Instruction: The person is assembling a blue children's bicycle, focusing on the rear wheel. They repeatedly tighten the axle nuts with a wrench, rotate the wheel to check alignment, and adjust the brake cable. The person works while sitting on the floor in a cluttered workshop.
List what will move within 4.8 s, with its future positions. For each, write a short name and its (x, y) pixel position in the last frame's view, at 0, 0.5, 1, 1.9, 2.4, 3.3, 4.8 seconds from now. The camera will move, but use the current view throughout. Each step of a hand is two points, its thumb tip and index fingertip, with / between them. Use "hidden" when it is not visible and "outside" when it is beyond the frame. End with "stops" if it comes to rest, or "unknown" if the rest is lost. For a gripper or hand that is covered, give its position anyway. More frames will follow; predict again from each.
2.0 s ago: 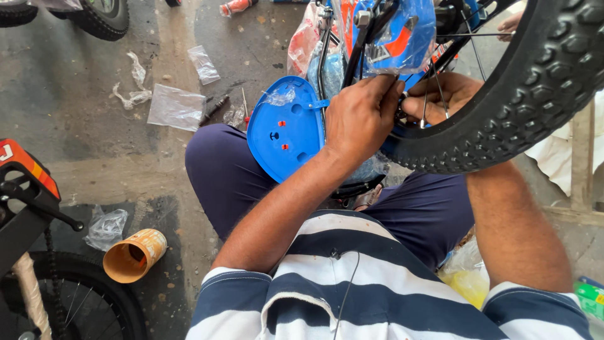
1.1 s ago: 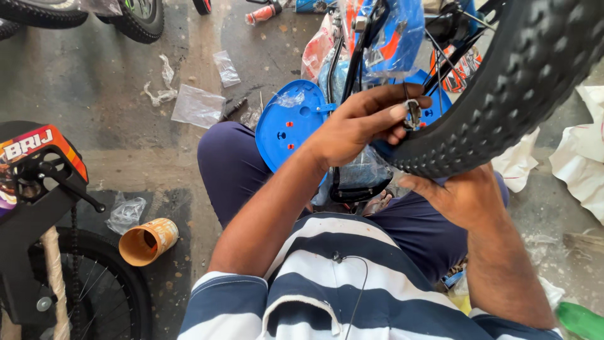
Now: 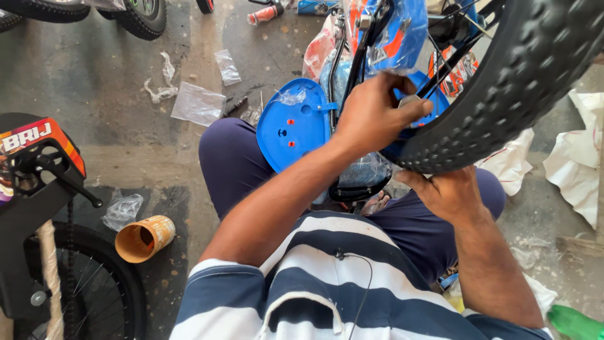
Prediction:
black knobby bicycle wheel: (505, 85) (506, 63) (509, 72) (512, 71) (521, 81) (511, 96) (511, 107)
round silver spoke wrench: (409, 102) (418, 107) (410, 102) (416, 107) (416, 103) (423, 108) (405, 109)
left hand: (427, 105)/(409, 94) (413, 104)/(426, 81) (435, 103)/(409, 89) (435, 108)/(417, 103) (413, 114)/(406, 95) (409, 167)/(396, 124) (404, 169)/(395, 127)
right hand: (394, 177)/(408, 157) (409, 176)/(417, 157) (392, 172)/(405, 152) (406, 179)/(416, 165) (419, 113)/(419, 98) (425, 108)/(432, 89) (407, 107)/(403, 99)

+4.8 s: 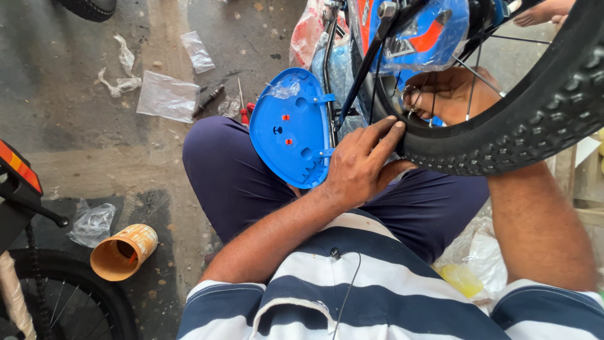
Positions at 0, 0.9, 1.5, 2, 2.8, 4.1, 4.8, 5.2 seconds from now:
black knobby bicycle wheel: (533, 99) (464, 138) (542, 102) (542, 102) (542, 99) (538, 98) (537, 96) (542, 94)
round silver spoke wrench: (409, 100) (422, 100) (424, 101) (418, 103) (422, 100) (420, 107) (426, 103) (430, 101)
left hand: (411, 167)/(401, 124) (416, 165)/(406, 122) (415, 169)/(407, 125) (415, 167)/(406, 125) (414, 168)/(404, 126) (413, 166)/(404, 125) (432, 85)/(427, 84) (426, 82)/(424, 75)
right hand: (412, 98)/(406, 89) (417, 105)/(425, 93) (433, 88)/(424, 76) (425, 102)/(425, 85) (431, 92)/(425, 80) (426, 96)/(432, 85) (423, 97)/(427, 73) (443, 97)/(442, 76)

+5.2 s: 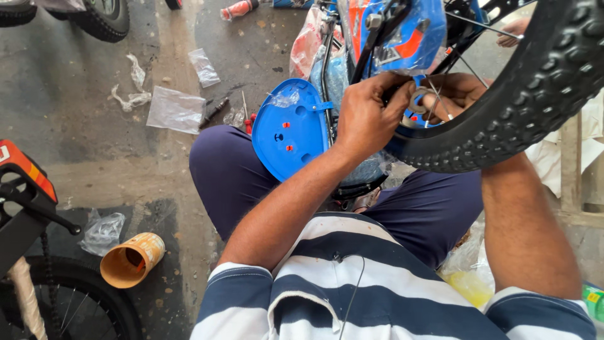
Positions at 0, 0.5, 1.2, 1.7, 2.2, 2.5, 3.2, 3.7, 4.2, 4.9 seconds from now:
black knobby bicycle wheel: (519, 90) (519, 95) (522, 71) (491, 51) (532, 43) (495, 47) (494, 51) (450, 46) (438, 38) (440, 38)
round silver spoke wrench: (419, 101) (412, 107) (402, 95) (405, 103) (408, 112) (407, 111) (404, 109) hidden hidden hidden
left hand: (414, 83)/(412, 77) (415, 85)/(414, 80) (428, 105)/(416, 85) (407, 117)/(396, 110) (402, 114)/(422, 99) (409, 116)/(407, 94) (413, 121)/(407, 103) (411, 37)/(407, 36) (416, 20)/(411, 21) (462, 22)/outside
right hand: (431, 97)/(430, 77) (420, 115)/(421, 87) (398, 181)/(410, 152) (400, 190)/(414, 159) (434, 191)/(446, 153) (402, 189)/(420, 152) (441, 143)/(437, 127) (412, 109)/(406, 86) (392, 100)/(401, 81) (389, 101)/(399, 86)

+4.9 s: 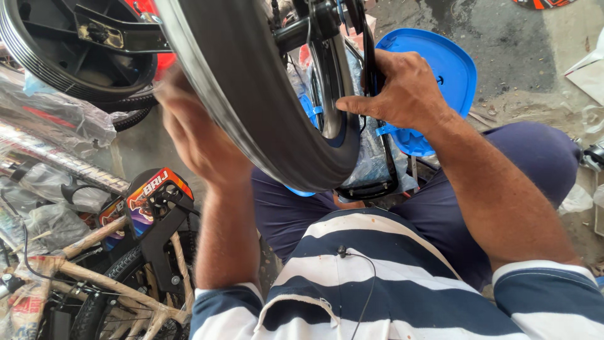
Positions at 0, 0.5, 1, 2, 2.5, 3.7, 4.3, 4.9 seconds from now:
black knobby bicycle wheel: (260, 85) (260, 92) (260, 92) (260, 92) (260, 92) (263, 94) (252, 98) (263, 107)
round silver spoke wrench: hidden hidden hidden (262, 181) hidden (234, 167) hidden hidden
left hand: (204, 104)/(186, 60) (258, 151)/(279, 138) (244, 168)/(272, 139) (282, 211)/(246, 126) (318, 186)/(309, 166) (237, 193)/(226, 122) (268, 187)/(258, 115) (215, 129)/(238, 120)

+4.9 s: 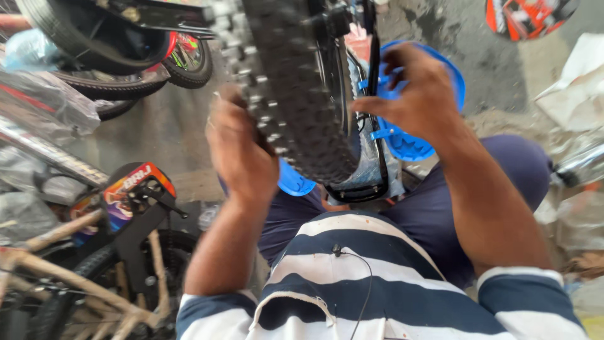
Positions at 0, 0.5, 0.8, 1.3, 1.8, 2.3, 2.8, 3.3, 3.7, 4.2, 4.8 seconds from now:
black knobby bicycle wheel: (288, 85) (402, 72) (412, 72) (460, 61) (455, 84) (453, 86) (451, 91) (454, 101) (440, 104) (493, 51) (429, 42)
round silver spoke wrench: hidden hidden (366, 219) (405, 102) (394, 96) (398, 100) (364, 111) (353, 117) (361, 104) (345, 112) (321, 123)
left hand: (234, 105)/(254, 101) (316, 219)/(326, 157) (311, 144)/(319, 128) (328, 102)/(333, 88) (320, 105)/(325, 93) (321, 104)/(326, 93) (322, 105)/(327, 95) (325, 105)/(330, 95) (323, 122)/(319, 95) (366, 104)/(349, 88) (304, 129)/(334, 100)
right hand: (355, 103)/(385, 67) (326, 213)/(314, 201) (376, 218)/(370, 208) (392, 92)/(394, 74) (388, 101)/(389, 76) (393, 90)/(396, 74) (359, 94)/(367, 79) (354, 125)/(356, 87) (370, 118)/(377, 87) (380, 180)/(384, 129) (359, 193)/(374, 154)

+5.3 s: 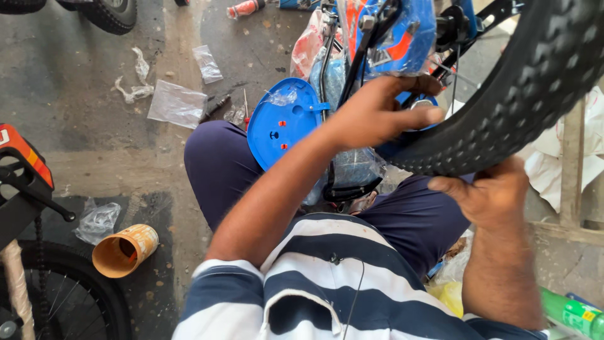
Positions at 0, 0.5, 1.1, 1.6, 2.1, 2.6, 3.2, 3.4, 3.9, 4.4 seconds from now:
black knobby bicycle wheel: (519, 90) (516, 99) (512, 100) (503, 102) (499, 106) (496, 109) (507, 118) stops
round silver spoke wrench: (424, 107) (412, 108) (413, 111) (412, 114) (418, 105) (422, 97) (417, 110) stops
left hand: (436, 122)/(435, 93) (431, 117)/(413, 102) (431, 121)/(429, 114) (419, 116)/(427, 98) (406, 106)/(401, 94) (367, 155)/(386, 123) (403, 170)/(413, 138) (406, 169)/(412, 139) (403, 169)/(408, 142) (402, 171)/(404, 143)
right hand: (430, 184)/(446, 152) (405, 186)/(425, 153) (424, 188)/(443, 154) (415, 186)/(434, 156) (432, 121)/(421, 102) (423, 95)/(428, 80) (417, 108)/(421, 83) (431, 112)/(428, 97) (406, 117)/(417, 92) (415, 110)/(416, 76)

